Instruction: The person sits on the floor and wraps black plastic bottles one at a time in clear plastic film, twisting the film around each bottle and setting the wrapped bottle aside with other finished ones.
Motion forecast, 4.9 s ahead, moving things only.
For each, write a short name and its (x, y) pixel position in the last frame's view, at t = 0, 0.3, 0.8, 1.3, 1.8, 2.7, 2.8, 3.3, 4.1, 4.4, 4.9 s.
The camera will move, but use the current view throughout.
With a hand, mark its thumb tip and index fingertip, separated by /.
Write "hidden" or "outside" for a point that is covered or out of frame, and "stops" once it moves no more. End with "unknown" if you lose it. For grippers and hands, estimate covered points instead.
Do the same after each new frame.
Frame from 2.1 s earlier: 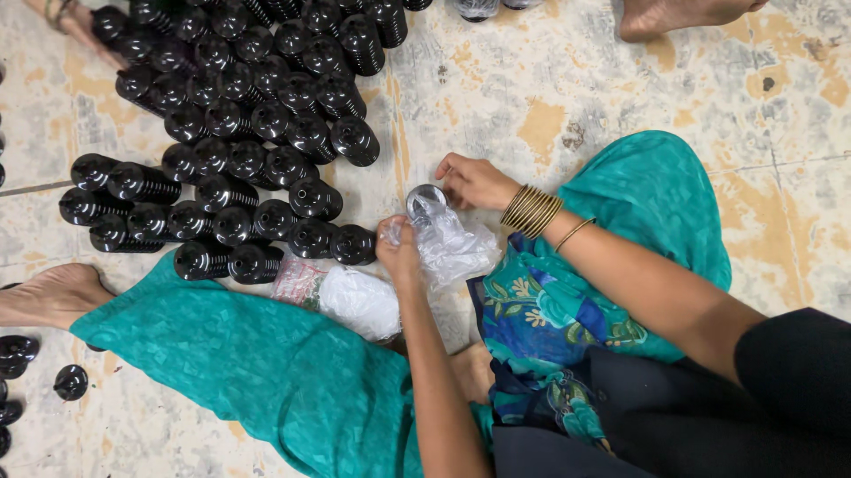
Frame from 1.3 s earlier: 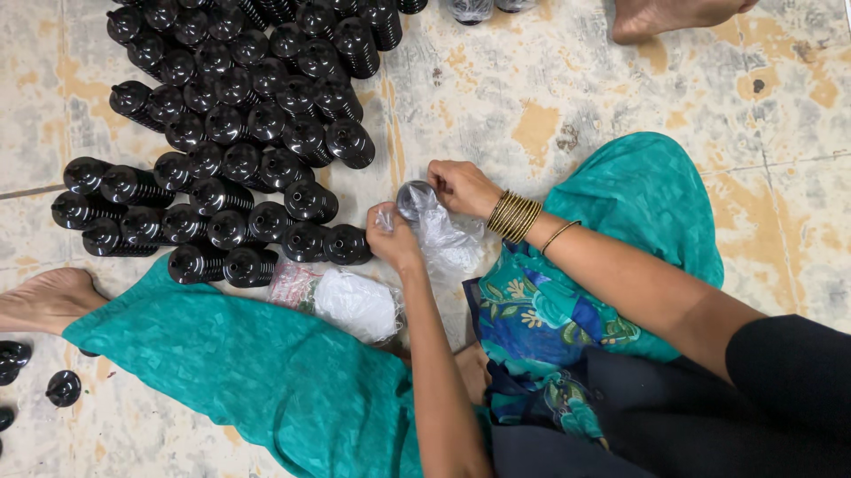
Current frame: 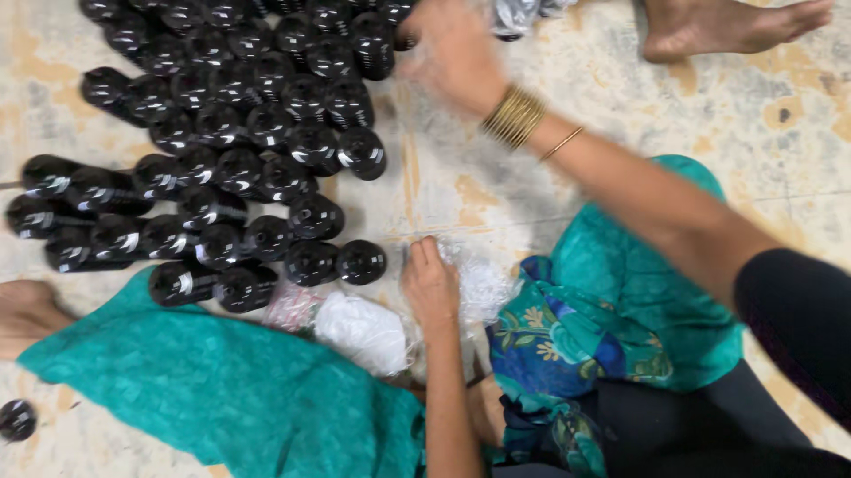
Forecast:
black ribbed plastic bottle: (362, 153) (354, 147) (460, 201) (466, 204) (466, 204) (466, 204) (466, 204) (466, 204) (457, 153) (487, 28) (494, 12)
clear plastic bag: hidden hidden hidden (456, 263) (459, 275) (483, 244) (474, 234) (459, 221) (463, 171) (483, 35) (489, 15)
clear plastic bag: (479, 283) (476, 277) (458, 279) (467, 299) (472, 312) (474, 309) (475, 289) (471, 267) (479, 267) stops
left hand: (440, 263)/(432, 248) (437, 255)/(425, 239) (423, 261)/(400, 231) (418, 248)/(425, 254) (420, 246)/(421, 257) (445, 246)/(450, 242) (439, 228)/(442, 226) (420, 211)/(420, 210) (443, 240)/(443, 213) (454, 249)/(449, 220) (463, 247)/(450, 226)
right hand: (401, 70)/(411, 34) (350, 177)/(342, 138) (446, 211)/(445, 179) (448, 243)/(447, 235) (449, 242)/(446, 239) (471, 181)/(466, 190) (470, 165)/(466, 169) (458, 177)/(455, 173) (461, 178)/(433, 151) (473, 56)/(450, 25) (339, 121)/(328, 78)

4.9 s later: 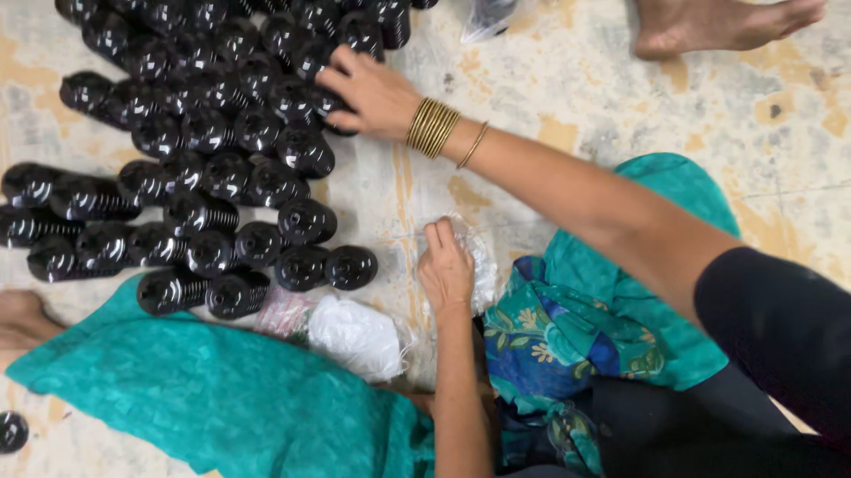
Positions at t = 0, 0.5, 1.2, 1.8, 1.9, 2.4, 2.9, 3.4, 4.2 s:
black ribbed plastic bottle: (335, 110) (377, 152) (432, 205) (432, 205) (432, 205) (432, 205) (432, 205) (432, 216) hidden
clear plastic bag: hidden hidden (446, 271) (452, 279) (455, 280) (457, 282) (451, 222) (432, 219) hidden
clear plastic bag: (479, 270) (465, 275) (441, 285) (451, 287) (452, 289) (461, 326) (454, 258) (456, 264) (459, 271)
left hand: (457, 247)/(443, 226) (478, 193)/(468, 174) (410, 263)/(397, 253) (406, 251)/(408, 266) (404, 253)/(409, 261) (421, 258)/(430, 269) (399, 216)/(403, 219) (406, 235)/(397, 228) (425, 232)/(419, 242)

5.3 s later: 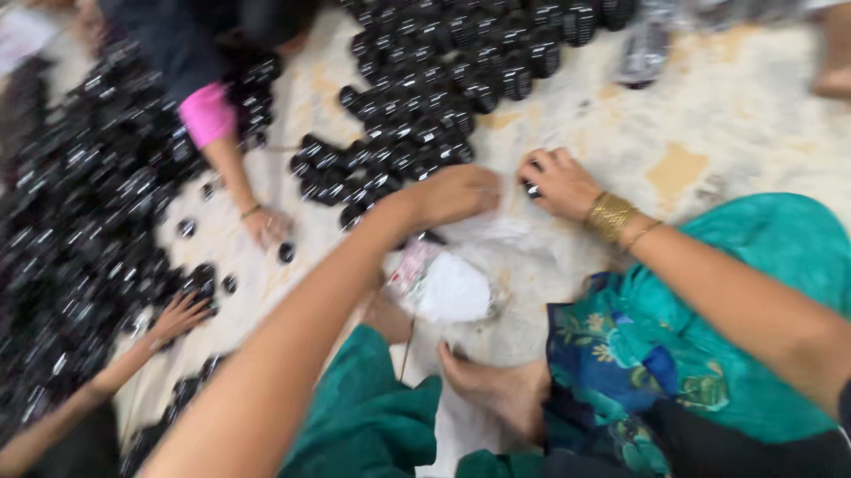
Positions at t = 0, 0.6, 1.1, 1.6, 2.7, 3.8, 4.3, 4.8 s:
black ribbed plastic bottle: (535, 181) (556, 157) (556, 157) (556, 157) (556, 157) (577, 139) outside (652, 9)
clear plastic bag: (499, 235) (522, 186) (547, 204) (548, 209) (549, 180) (571, 128) outside outside
left hand: (485, 202)/(488, 205) (491, 199)/(496, 151) (521, 198)/(518, 199) (516, 184)/(519, 193) (518, 194)/(520, 197) (516, 253)/(510, 244) (467, 289)/(465, 281) (368, 252)/(358, 254)
right hand: (537, 200)/(521, 177) (535, 193)/(522, 171) (533, 191)/(532, 186) (540, 184)/(540, 189) (565, 178)/(560, 170) (564, 180)/(567, 139) (650, 36)/outside (835, 241)/(843, 181)

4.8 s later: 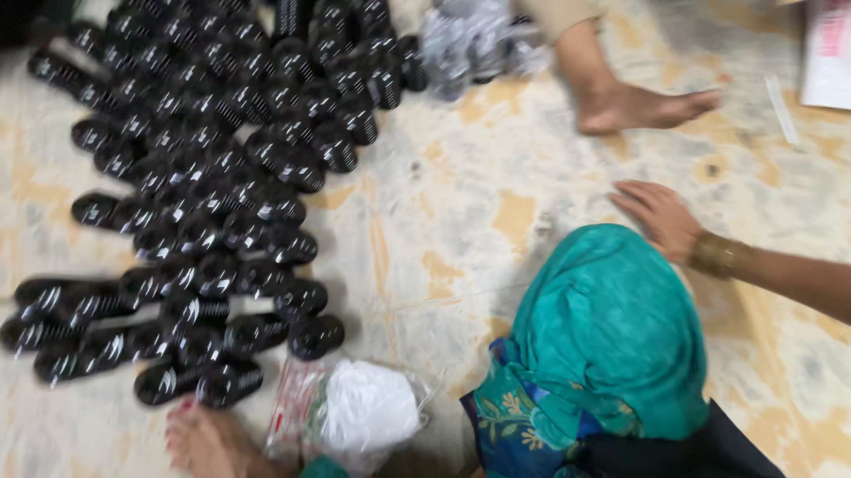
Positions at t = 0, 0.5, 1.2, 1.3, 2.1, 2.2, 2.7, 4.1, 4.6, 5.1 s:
printed packet of plastic bags: (352, 408) (352, 408) (316, 388) (310, 373) (414, 362) (425, 363) (439, 394) (481, 416) (479, 419) (483, 400)
left hand: (194, 403)/(178, 413) outside (409, 411)/(373, 391) (381, 391)/(347, 375) (391, 359)/(387, 384) (401, 361)/(393, 387) (437, 415)/(407, 408) (434, 390)/(441, 407) (423, 386)/(431, 376) (422, 377)/(433, 386)
right hand: (621, 240)/(609, 194) (624, 252)/(611, 222) (602, 246)/(591, 228) (603, 245)/(593, 226) (620, 239)/(608, 214) (614, 229)/(603, 209) (460, 393)/(429, 338) (485, 378)/(461, 358) (491, 366)/(480, 356) (510, 328)/(503, 305)

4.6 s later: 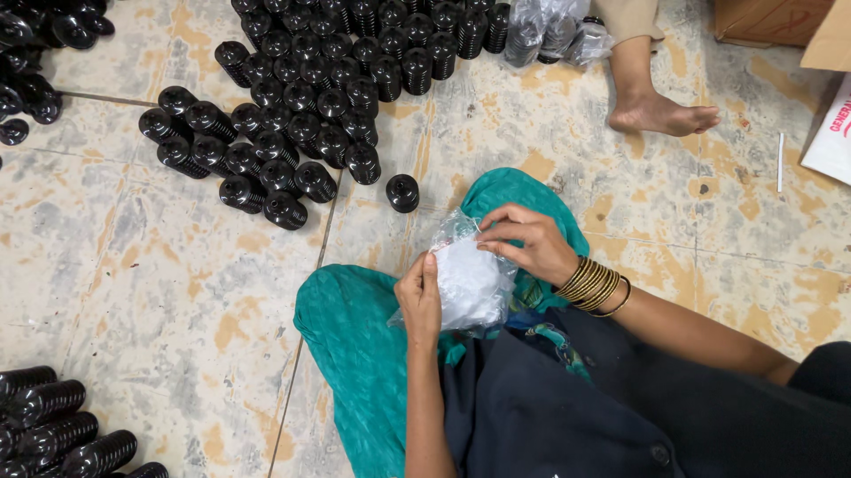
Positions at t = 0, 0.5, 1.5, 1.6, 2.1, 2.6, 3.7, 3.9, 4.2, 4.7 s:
printed packet of plastic bags: (464, 281) (472, 270) (486, 290) (480, 290) (414, 271) (286, 445) (288, 424) stops
white bunch of plastic bags: hidden (484, 244) (511, 233) (519, 217) (607, 154) (555, 189) (451, 302) (462, 313) (456, 275) (455, 251)
left hand: (430, 254)/(436, 257) (430, 251)/(434, 267) (501, 265)/(483, 246) (494, 268)/(472, 248) (396, 264)/(379, 244) (300, 372)/(298, 353) (424, 268)/(416, 252) (434, 262)/(422, 245) (449, 281)/(441, 264) (440, 283)/(430, 258)
right hand: (486, 248)/(481, 238) (508, 231)/(509, 213) (547, 222)/(540, 214) (563, 199)/(556, 200) (637, 137)/(635, 134) (570, 177)/(564, 180) (461, 279)/(448, 253) (451, 275)/(444, 253) (459, 237)/(457, 239) (482, 213)/(467, 206)

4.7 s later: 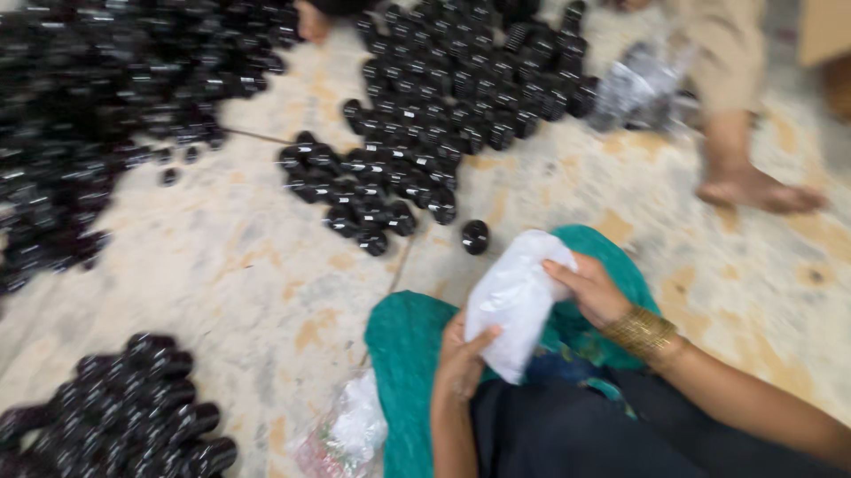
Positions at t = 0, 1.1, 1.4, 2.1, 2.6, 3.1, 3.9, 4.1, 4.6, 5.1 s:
black ribbed plastic bottle: (475, 236) (475, 236) (475, 236) (475, 236) (475, 236) (475, 236) (475, 236) (475, 236) (476, 236) (472, 264)
white bunch of plastic bags: (519, 299) (537, 370) (525, 368) (534, 391) (532, 368) (504, 316) (541, 340) (536, 333) (487, 314) (481, 306)
left hand: (501, 328)/(494, 302) (487, 362)/(464, 380) (526, 363)/(486, 370) (492, 380)/(458, 398) (467, 353)/(457, 357) (453, 303)/(449, 317) (498, 289)/(512, 297) (497, 287)/(515, 298) (456, 287)/(465, 285) (455, 286)/(461, 295)
right hand: (550, 267)/(536, 258) (575, 359)/(585, 354) (541, 369)/(546, 356) (560, 375)/(563, 362) (547, 338)/(540, 331) (528, 297)/(508, 291) (512, 294)/(517, 302) (513, 294)/(512, 299) (478, 252)/(473, 212) (486, 285)/(479, 257)

